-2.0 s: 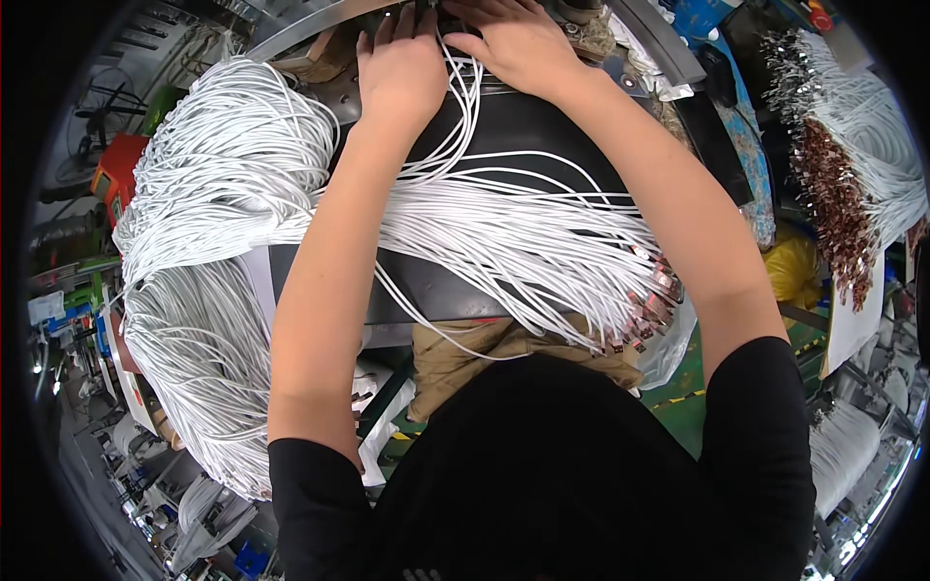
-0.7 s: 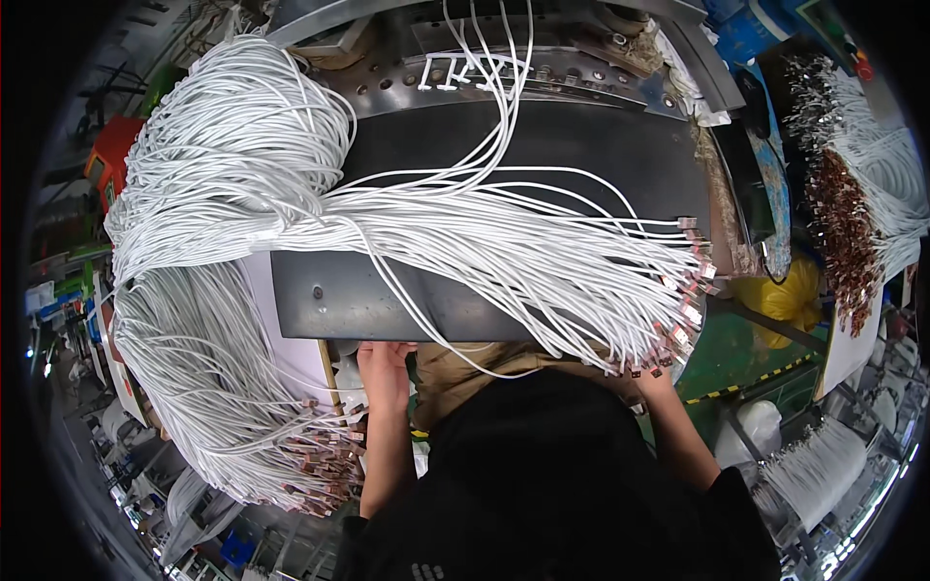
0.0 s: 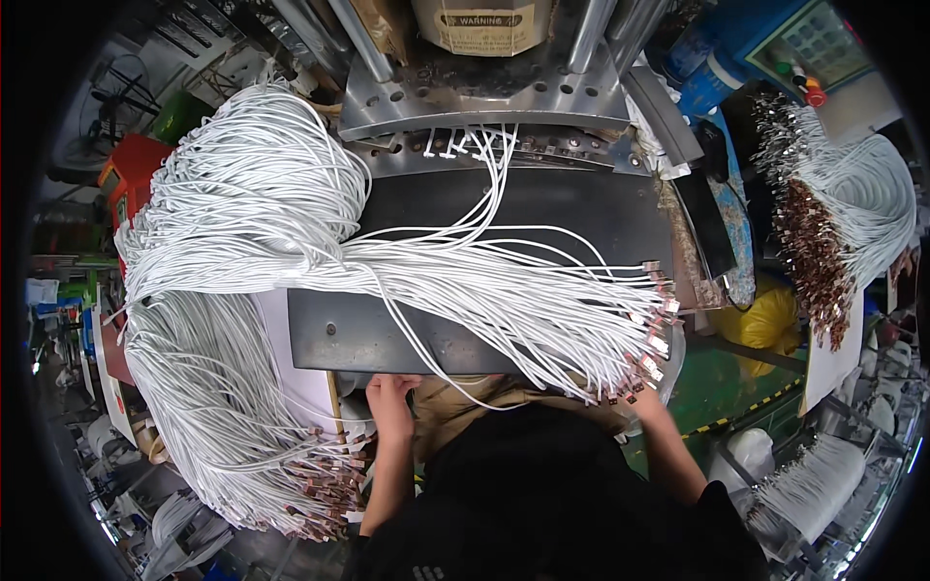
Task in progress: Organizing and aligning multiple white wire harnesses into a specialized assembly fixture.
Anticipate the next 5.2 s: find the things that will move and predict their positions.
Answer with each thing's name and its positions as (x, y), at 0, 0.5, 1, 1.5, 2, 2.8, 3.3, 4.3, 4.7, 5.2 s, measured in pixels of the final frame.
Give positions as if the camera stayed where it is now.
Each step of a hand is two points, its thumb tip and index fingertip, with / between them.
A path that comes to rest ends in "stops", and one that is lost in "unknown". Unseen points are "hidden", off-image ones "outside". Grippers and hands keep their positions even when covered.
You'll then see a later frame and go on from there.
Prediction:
metal fixture bar: (545, 154) (545, 154) (545, 154) (545, 154) (545, 154) (545, 154) (545, 154) (553, 176) (553, 182) (548, 182)
set of four white cables: hidden hidden hidden (503, 218) (522, 190) (528, 334) (521, 268) (527, 278) stops
white plastic molding runner: (462, 144) (462, 144) (567, 180) hidden hidden hidden hidden hidden hidden hidden
left hand: (385, 365)/(402, 369) (547, 332)/(541, 291) (514, 271)/(493, 225) (411, 223)/(404, 216) (456, 219)/(452, 227) (555, 303)/(563, 321) (543, 213)/(556, 219) (566, 227)/(562, 232) (559, 219)/(562, 230) (564, 212)/(564, 224)
right hand: (617, 379)/(608, 363) (592, 212)/(581, 170) (603, 185)/(602, 172) (652, 380)/(650, 384) (583, 247)/(580, 176) (582, 273)/(569, 254) (591, 233)/(579, 219) (578, 191)/(572, 178) (577, 202)/(568, 185) (572, 206)/(566, 187)

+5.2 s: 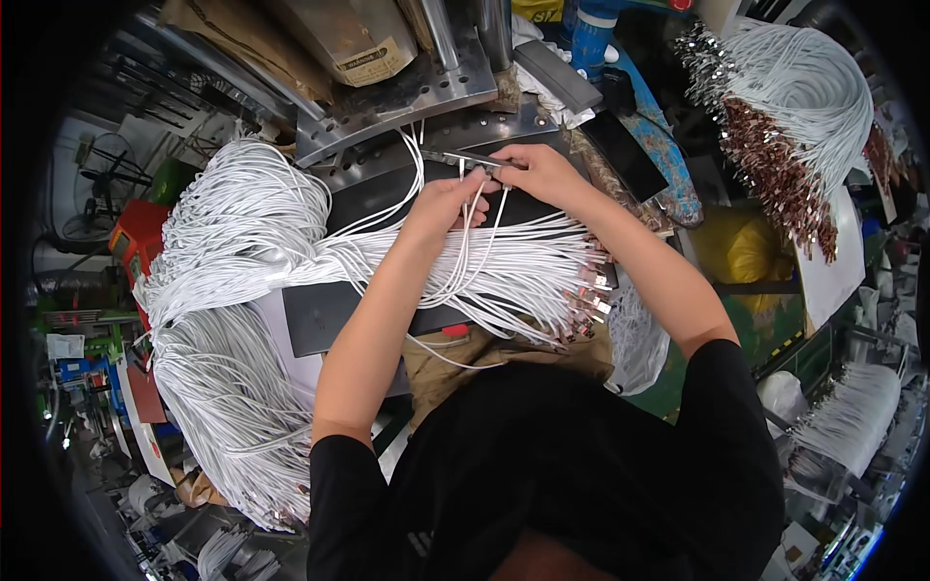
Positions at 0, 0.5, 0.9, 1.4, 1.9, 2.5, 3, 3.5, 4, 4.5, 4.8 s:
metal fixture bar: (474, 161) (488, 159) (486, 162) (489, 154) (485, 177) (479, 189) (479, 189) (458, 172) hidden hidden hidden
metal fixture bar: hidden hidden hidden hidden hidden hidden (406, 131) (466, 147) stops
set of four white cables: (417, 167) (417, 167) (417, 167) (417, 167) (417, 167) (392, 158) (237, 233) hidden hidden hidden hidden
set of four white cables: (472, 240) (476, 238) (474, 240) (472, 234) (481, 247) (492, 249) (492, 249) (475, 215) (414, 137) (425, 164) (429, 151)
white plastic molding runner: hidden hidden hidden hidden hidden hidden (427, 146) (459, 175) stops
left hand: (486, 180)/(494, 191) (481, 184)/(486, 202) (486, 178)/(490, 198) (456, 178)/(464, 196) (465, 190)/(466, 210) (428, 156)/(437, 169) (222, 243)/(240, 250) (499, 249)/(490, 245) (433, 125)/(419, 139) (398, 115)/(392, 88) (402, 101)/(389, 75)
right hand: (496, 175)/(493, 162) (503, 178)/(505, 171) (502, 184)/(504, 174) (506, 178)/(506, 167) (502, 193)/(503, 176) (428, 51)/(432, 41) (451, 123)/(455, 105) (517, 168)/(509, 152) (426, 46)/(436, 41) (406, 112)/(404, 88) (427, 103)/(432, 82)

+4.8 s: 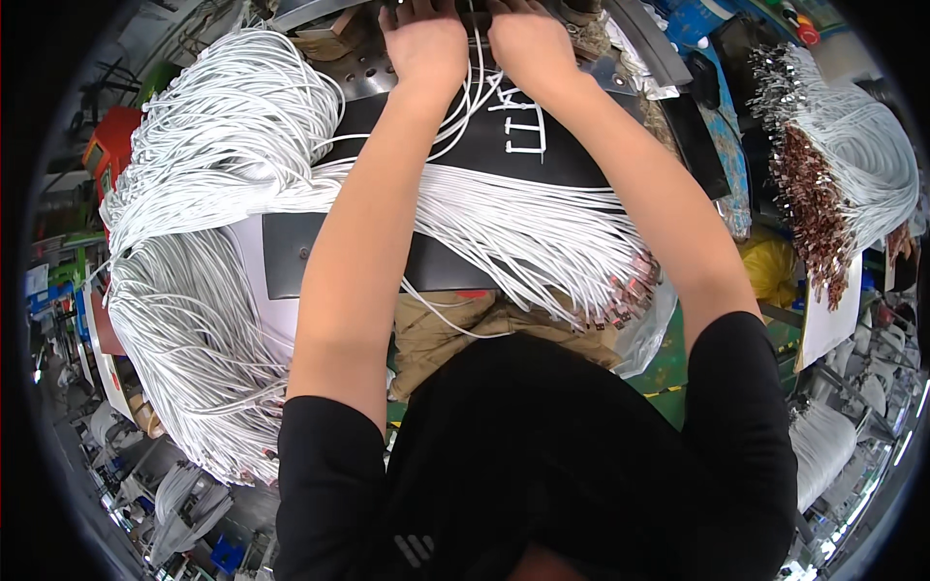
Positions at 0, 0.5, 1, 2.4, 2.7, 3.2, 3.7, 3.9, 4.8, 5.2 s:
set of four white cables: hidden hidden hidden hidden (543, 150) (815, 209) (567, 119) (565, 126) (642, 239) (573, 184)
white plastic molding runner: (520, 119) (520, 119) (520, 119) (605, 141) hidden hidden hidden hidden hidden hidden
left hand: (457, 18)/outside (380, 304)/(393, 332) (393, 284)/(408, 289) (427, 194)/(411, 159) (409, 163)/(389, 151) (527, 150)/(511, 142) (416, 134)/(413, 139) (424, 135)/(419, 139) (533, 206)/(547, 228) (516, 116)/(530, 122)
right hand: (484, 27)/(493, 7) (702, 261)/(696, 270) (543, 286)/(538, 277) (626, 142)/(632, 133) (639, 330)/(645, 330) (554, 189)/(566, 112) (568, 153)/(563, 132) (597, 151)/(591, 134) (538, 185)/(525, 162) (548, 100)/(555, 69)

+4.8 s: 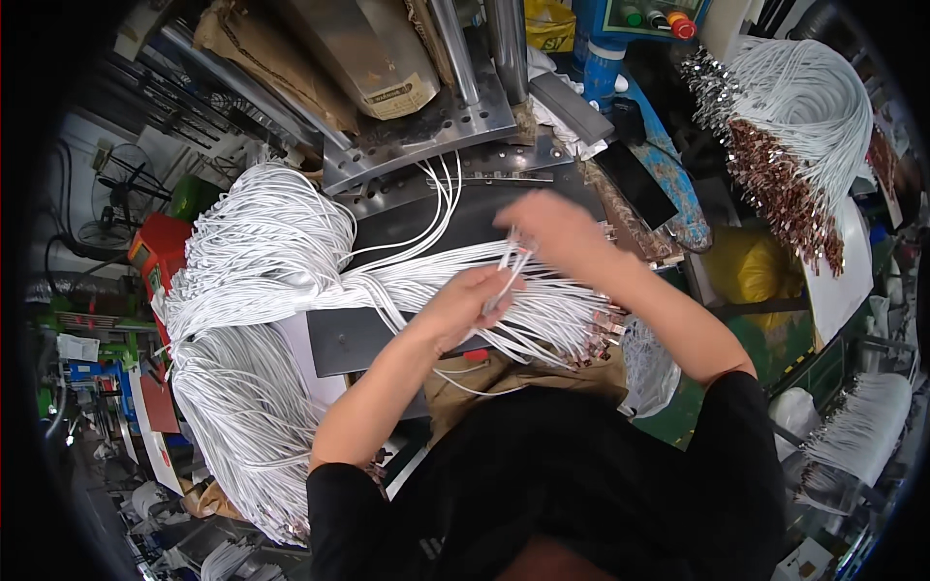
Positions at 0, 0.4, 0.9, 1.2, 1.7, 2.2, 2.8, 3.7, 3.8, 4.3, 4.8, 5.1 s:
metal fixture bar: (491, 180) (491, 180) (500, 181) (498, 179) (501, 191) (511, 176) (521, 189) (505, 216) (505, 216) (505, 216) (505, 216) (463, 207)
set of four white cables: (446, 203) (446, 203) (446, 203) (446, 203) (446, 203) (446, 203) (446, 203) (429, 170) (453, 157) hidden hidden hidden
set of four white cables: (507, 276) (480, 255) (493, 256) (505, 259) (506, 263) (505, 256) (507, 257) (519, 263) (519, 263) (519, 263) (519, 263) (481, 240)
left hand: (510, 275)/(527, 290) (487, 205)/(501, 207) (502, 214)/(506, 217) (513, 219)/(513, 224) (508, 223)/(504, 234) (498, 214)/(497, 224) (488, 212)/(496, 226) (433, 163)/(452, 178) (459, 160)/(476, 174) (260, 201)/(283, 184) (507, 296)/(504, 285) (513, 271)/(505, 263)
right hand: (511, 258)/(496, 242) (507, 186)/(507, 158) (520, 183)/(511, 189) (520, 184)/(510, 184) (514, 204)/(505, 193) (521, 200)/(523, 190) (528, 211)/(528, 197) (472, 120)/(475, 105) (495, 80)/(493, 67) (474, 70)/(477, 68) (539, 181)/(535, 156) (530, 190)/(523, 174)

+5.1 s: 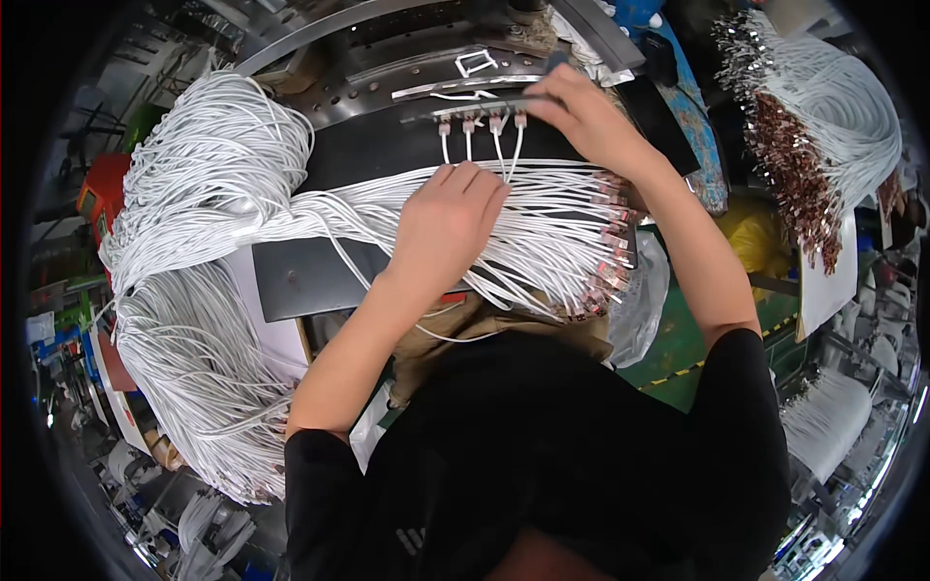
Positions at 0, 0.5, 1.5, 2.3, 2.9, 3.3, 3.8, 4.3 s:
set of four white cables: (487, 163) (414, 65) (434, 93) (426, 101) stops
white plastic molding runner: (480, 105) (480, 105) (480, 105) (480, 105) (480, 105) (480, 105) (480, 105) (688, 277)
left hand: (504, 202)/(495, 192) (445, 62)/(424, 75) (401, 34)/(391, 5) (349, 303)/(370, 309) (352, 291)/(370, 294) (361, 288)/(379, 291) (425, 259)/(429, 189) (383, 186)/(377, 164)
right hand: (532, 109)/(526, 89) outside (453, 34)/(453, 18) (601, 301)/(601, 285) (598, 288)/(597, 263) (594, 279)/(591, 259) (537, 117)/(547, 114) (683, 256)/(677, 264)

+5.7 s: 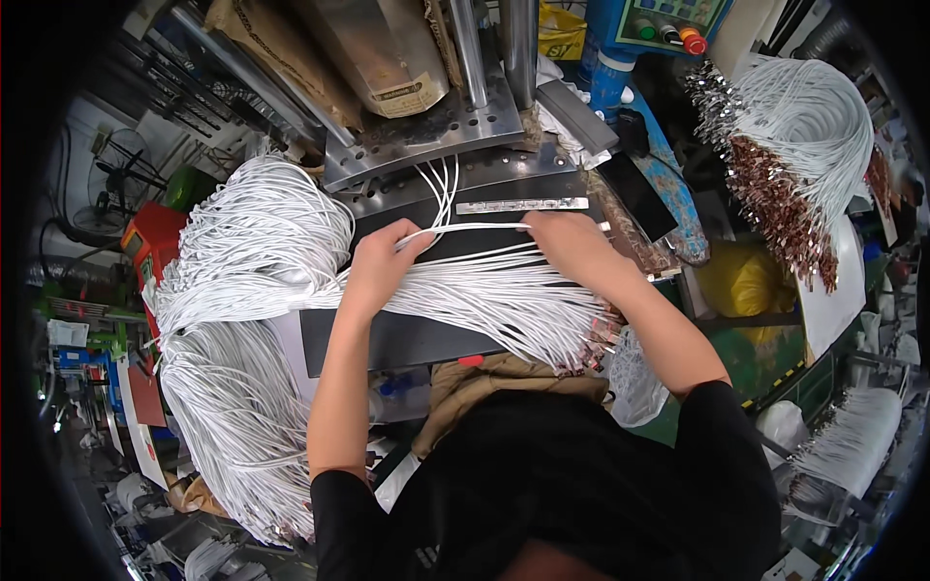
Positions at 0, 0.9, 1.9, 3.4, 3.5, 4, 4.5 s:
metal fixture bar: (520, 206) (520, 206) (496, 189) (507, 190) (503, 197) (504, 197) (500, 206)
set of four white cables: (472, 228) (504, 326) (483, 258) (479, 267) (482, 269) (488, 271) (491, 277)
left hand: (426, 233)/(419, 242) (524, 304)/(536, 315) (495, 213)/(505, 220) (486, 209)/(493, 222) (491, 213)/(496, 226) (495, 213)/(500, 228) (488, 228)/(488, 245)
right hand: (528, 240)/(529, 230) (523, 281)/(509, 266) (512, 185)/(512, 193) (517, 210)/(518, 196) (515, 217)/(515, 202) (517, 218)/(515, 201) (519, 229)/(516, 212)

